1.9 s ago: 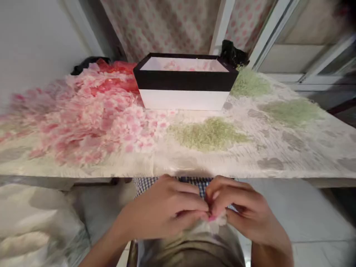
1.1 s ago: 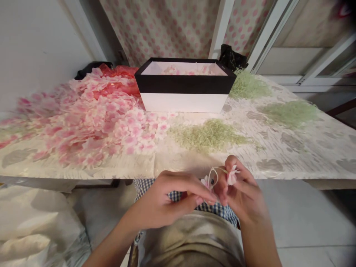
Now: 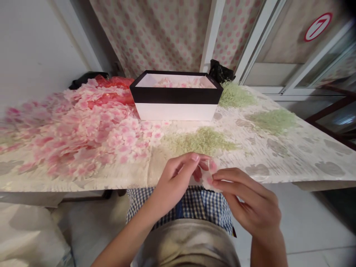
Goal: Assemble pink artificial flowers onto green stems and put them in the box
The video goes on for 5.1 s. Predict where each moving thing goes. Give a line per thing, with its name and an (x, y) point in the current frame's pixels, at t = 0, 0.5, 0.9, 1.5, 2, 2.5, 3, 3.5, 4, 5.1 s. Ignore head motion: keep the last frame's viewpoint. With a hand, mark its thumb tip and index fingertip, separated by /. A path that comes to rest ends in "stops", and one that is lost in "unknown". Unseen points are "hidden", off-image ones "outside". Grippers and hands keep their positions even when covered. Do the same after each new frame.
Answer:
green stem with pink blossoms: (205, 172) (208, 166) (206, 168) (185, 141) stops
pink fabric flower: hidden hidden hidden hidden hidden (143, 113) (155, 127) (189, 189) (191, 200) (188, 206)
left hand: (202, 155)/(213, 161) (209, 172)/(205, 170) (197, 154)/(197, 160) (144, 129)/(150, 127) (146, 125)/(148, 131) (146, 111)/(144, 107) (158, 127)/(156, 117) (189, 195)/(192, 183) (187, 205)/(197, 197) (177, 201)/(176, 192)
right hand: (222, 187)/(210, 190) (217, 186)/(198, 186) (223, 176)/(217, 172) (254, 151)/(252, 152) (262, 155)/(256, 144) (259, 152)/(263, 149) (257, 153)/(263, 151) (194, 197)/(190, 201) (196, 194)/(193, 186) (191, 206)/(186, 213)

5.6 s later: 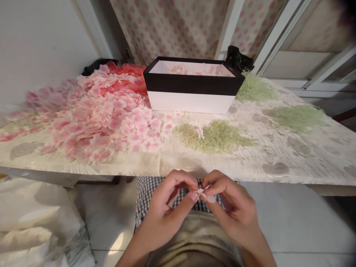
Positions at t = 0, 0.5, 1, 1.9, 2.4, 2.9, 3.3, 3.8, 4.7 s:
green stem with pink blossoms: (200, 133) (200, 133) (204, 128) (217, 206) (224, 222) (223, 134) hidden hidden hidden
pink fabric flower: (204, 194) (221, 185) (222, 184) (230, 211) (226, 224) (235, 118) hidden hidden hidden
pink fabric flower: hidden hidden hidden hidden hidden hidden hidden (169, 113) (203, 164)
left hand: (195, 193)/(197, 189) (183, 130)/(187, 132) (195, 122)/(195, 125) (213, 201)/(220, 207) (215, 211)/(216, 226) (164, 165)/(177, 158) (159, 117)/(163, 118) (168, 115)/(171, 118) (202, 160)/(199, 162)
right hand: (205, 197)/(205, 201) (218, 185)/(216, 185) (217, 184)/(217, 183) (226, 199)/(223, 210) (218, 205)/(222, 219) (233, 116)/(234, 119) (257, 125)/(253, 116) (259, 141)/(255, 141) (230, 163)/(229, 163)

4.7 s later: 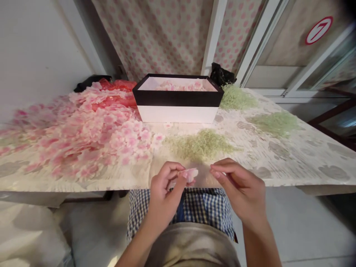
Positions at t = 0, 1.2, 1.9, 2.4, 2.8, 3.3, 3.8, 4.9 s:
pink fabric flower: (189, 175) (226, 184) (210, 188) (204, 191) (203, 189) (196, 202) (208, 190) (212, 185)
pink fabric flower: hidden hidden hidden (150, 136) (151, 131) (192, 196) hidden hidden
left hand: (187, 171)/(185, 173) (158, 142)/(160, 142) (154, 134)/(152, 136) (149, 133)/(149, 131) (153, 132)/(153, 130) (186, 197)/(196, 195) (182, 177)/(189, 176) (178, 121)/(178, 121)
right hand: (214, 172)/(211, 172) (224, 181)/(221, 182) (209, 186)/(204, 188) (204, 188)/(199, 191) (204, 188)/(198, 185) (200, 200)/(197, 202) (210, 191)/(204, 193) (211, 183)/(208, 185)

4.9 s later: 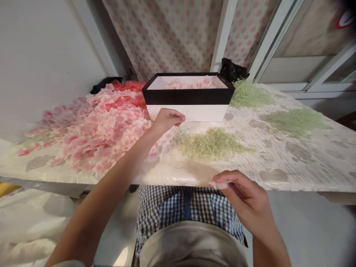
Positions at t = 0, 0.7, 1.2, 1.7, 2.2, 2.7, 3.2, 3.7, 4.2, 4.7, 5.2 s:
pink fabric flower: (220, 185) (217, 182) (215, 181) (215, 180) (214, 180) (215, 212) (204, 218) (208, 222) (202, 214) (206, 219) (186, 159)
thin green branching stem: (181, 122) (183, 115) (180, 114) (177, 110) (179, 111) (204, 179) (192, 198) (197, 205) (196, 200) (200, 211) (177, 158)
left hand: (185, 119)/(185, 119) (186, 111)/(183, 112) (183, 110)/(183, 113) (179, 109)/(179, 110) (182, 107)/(182, 110) (210, 173)/(207, 171) (197, 200)/(192, 192) (200, 208)/(196, 205) (192, 203)/(197, 191) (196, 215)/(205, 214) (177, 159)/(182, 156)
right hand: (219, 183)/(216, 185) (217, 181)/(212, 181) (216, 179)/(210, 180) (215, 178)/(211, 179) (215, 178)/(210, 179) (219, 209)/(215, 210) (210, 213)/(203, 220) (212, 213)/(205, 221) (210, 207)/(202, 216) (207, 213)/(204, 225) (242, 153)/(243, 157)

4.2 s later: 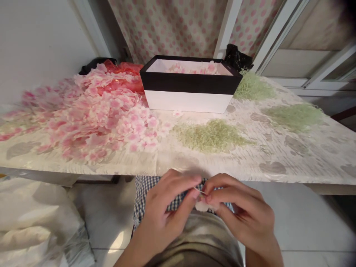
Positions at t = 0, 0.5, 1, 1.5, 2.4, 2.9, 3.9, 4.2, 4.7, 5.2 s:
pink fabric flower: (205, 205) (209, 210) (189, 149) (182, 139) stops
thin green branching stem: (200, 191) (202, 202) (179, 148) hidden hidden hidden hidden hidden hidden hidden
pink fabric flower: hidden hidden hidden hidden (193, 127) (218, 169) (240, 181) (236, 182) (206, 195) (204, 197)
pink fabric flower: hidden hidden hidden hidden hidden hidden (163, 129) (162, 131) (193, 171) (201, 186)
left hand: (195, 194)/(203, 182) (198, 205)/(208, 205) (180, 148)/(185, 146) (167, 112)/(172, 114) (196, 124)/(196, 131) (215, 172)/(219, 180) (164, 131)/(163, 135) (159, 136)/(157, 139) (188, 173)/(189, 178) (194, 189)/(198, 194)
right hand: (212, 198)/(207, 207) (210, 204)/(208, 216) (243, 146)/(243, 150) (257, 146)/(254, 142) (260, 147)/(259, 148) (220, 178)/(219, 179) (235, 179)/(234, 180) (231, 180)/(229, 179) (211, 189)/(207, 194) (206, 194)/(206, 200)

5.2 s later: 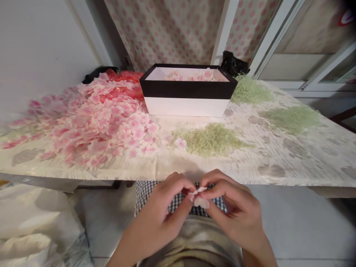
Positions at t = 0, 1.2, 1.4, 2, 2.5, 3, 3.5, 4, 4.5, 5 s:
pink fabric flower: (180, 143) (180, 143) (182, 141) (192, 187) (208, 225) (209, 228) (210, 236) (211, 244) (212, 219) (186, 154)
thin green branching stem: hidden hidden (174, 140) (185, 166) (199, 202) (211, 208) (215, 213) (209, 203) (204, 195) (185, 144)
pink fabric flower: (202, 201) (223, 186) (222, 187) (225, 185) (224, 207) (227, 214) (227, 225) (223, 231) (226, 202) (192, 143)
left hand: (192, 193)/(196, 199) (171, 147)/(173, 146) (174, 143)/(176, 146) (203, 184)/(185, 184) (200, 196)/(209, 205) (203, 206)/(211, 210) (202, 213)/(208, 220) (207, 216)/(211, 226) (191, 197)/(199, 197) (175, 147)/(184, 137)
right hand: (204, 198)/(203, 204) (223, 184)/(219, 185) (221, 185)/(217, 185) (223, 186)/(226, 183) (226, 205)/(223, 201) (223, 206)/(221, 214) (220, 209)/(220, 223) (218, 207)/(225, 228) (223, 196)/(225, 198) (244, 146)/(242, 149)

